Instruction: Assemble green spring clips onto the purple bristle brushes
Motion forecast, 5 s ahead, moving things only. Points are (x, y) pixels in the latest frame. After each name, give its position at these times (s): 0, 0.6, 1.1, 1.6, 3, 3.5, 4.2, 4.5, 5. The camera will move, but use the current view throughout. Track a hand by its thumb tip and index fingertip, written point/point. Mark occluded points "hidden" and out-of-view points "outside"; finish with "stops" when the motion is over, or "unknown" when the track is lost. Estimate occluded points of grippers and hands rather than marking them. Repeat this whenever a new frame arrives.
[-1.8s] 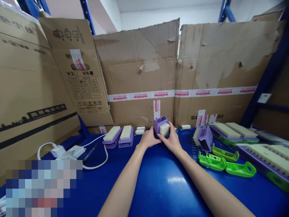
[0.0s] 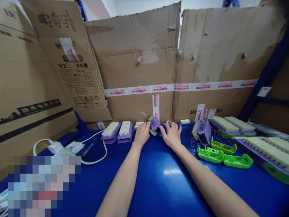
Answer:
small green spring clip: (211, 149) (211, 149) (211, 149) (211, 149) hidden hidden (183, 152) (170, 146) (169, 144)
green plastic brush cover: (210, 156) (210, 156) (210, 156) (210, 156) (199, 156) (186, 137) (189, 139) stops
left hand: (147, 129)/(151, 123) (148, 126)/(149, 123) (148, 126)/(149, 123) (150, 126)/(151, 120) (155, 145)/(154, 142) (155, 145)/(154, 142) (155, 145)/(154, 143) (155, 144)/(152, 142) (163, 143)/(163, 139)
right hand: (162, 127)/(163, 124) (169, 126)/(170, 124) (175, 129)/(173, 125) (171, 122)/(174, 115) (204, 155)/(189, 148) (194, 139)/(186, 135) (192, 163)/(179, 158) (175, 148)/(171, 149) (171, 145)/(169, 142)

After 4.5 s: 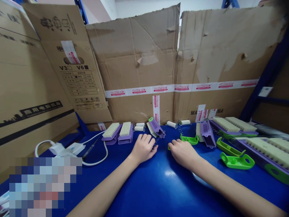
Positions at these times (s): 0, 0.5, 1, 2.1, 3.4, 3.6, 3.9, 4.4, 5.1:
purple bristle brush with green end: (156, 128) (160, 126) (161, 123) stops
small green spring clip: (170, 147) (169, 145) (170, 138) (156, 140) (158, 140) (158, 140) (158, 140) (155, 139) (156, 136)
metal coil spring: hidden (164, 141) hidden (165, 132) stops
left hand: (156, 145)/(153, 143) (163, 144)/(163, 140) (157, 131)/(159, 129) (159, 138)/(157, 134) (158, 135)/(157, 137) (158, 135)/(157, 137) (158, 136)/(158, 139) (157, 140)/(158, 135) (156, 136)/(157, 137)
right hand: (176, 149)/(172, 150) (171, 146)/(170, 143) (171, 138)/(168, 131) (163, 127)/(163, 130) (158, 133)/(166, 133) (158, 133)/(166, 132) (158, 134)/(160, 132) (161, 135)/(163, 131) (159, 137)/(160, 130)

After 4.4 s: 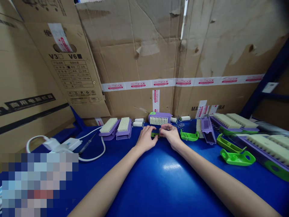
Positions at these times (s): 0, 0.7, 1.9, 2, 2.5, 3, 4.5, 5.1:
metal coil spring: (166, 128) (164, 129) (164, 138) (163, 138) (163, 138) (163, 137) (162, 130) (167, 130)
left hand: (156, 135)/(157, 131) (155, 132)/(156, 132) (158, 132)/(158, 127) (158, 132)/(157, 126) (159, 131)/(157, 126) (159, 134)/(158, 127) (161, 138)/(162, 128) (159, 133)/(159, 128)
right hand: (160, 131)/(162, 127) (158, 133)/(159, 126) (159, 132)/(157, 123) (159, 133)/(156, 124) (159, 133)/(155, 128) (159, 134)/(155, 128) (158, 136)/(158, 135) (159, 133)/(160, 132)

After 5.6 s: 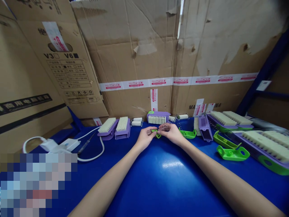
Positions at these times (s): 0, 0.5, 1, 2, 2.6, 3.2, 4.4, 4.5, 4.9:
left hand: (158, 132)/(158, 129) (156, 132)/(156, 127) (156, 131)/(155, 125) (155, 129)/(154, 123) (156, 131)/(155, 126) (154, 130)/(155, 124) (154, 135)/(157, 128) (155, 136)/(158, 129) (156, 135)/(156, 129)

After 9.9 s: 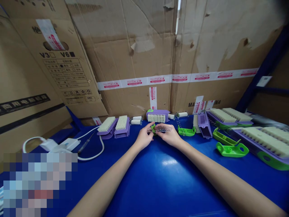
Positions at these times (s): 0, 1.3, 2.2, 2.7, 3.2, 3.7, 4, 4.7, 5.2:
left hand: (154, 133)/(155, 122) (154, 134)/(154, 122) (155, 133)/(154, 127) (154, 134)/(154, 126) (156, 130)/(153, 123) (155, 127)/(154, 127) (156, 127)/(155, 125) (155, 130)/(154, 123) (155, 132)/(154, 127)

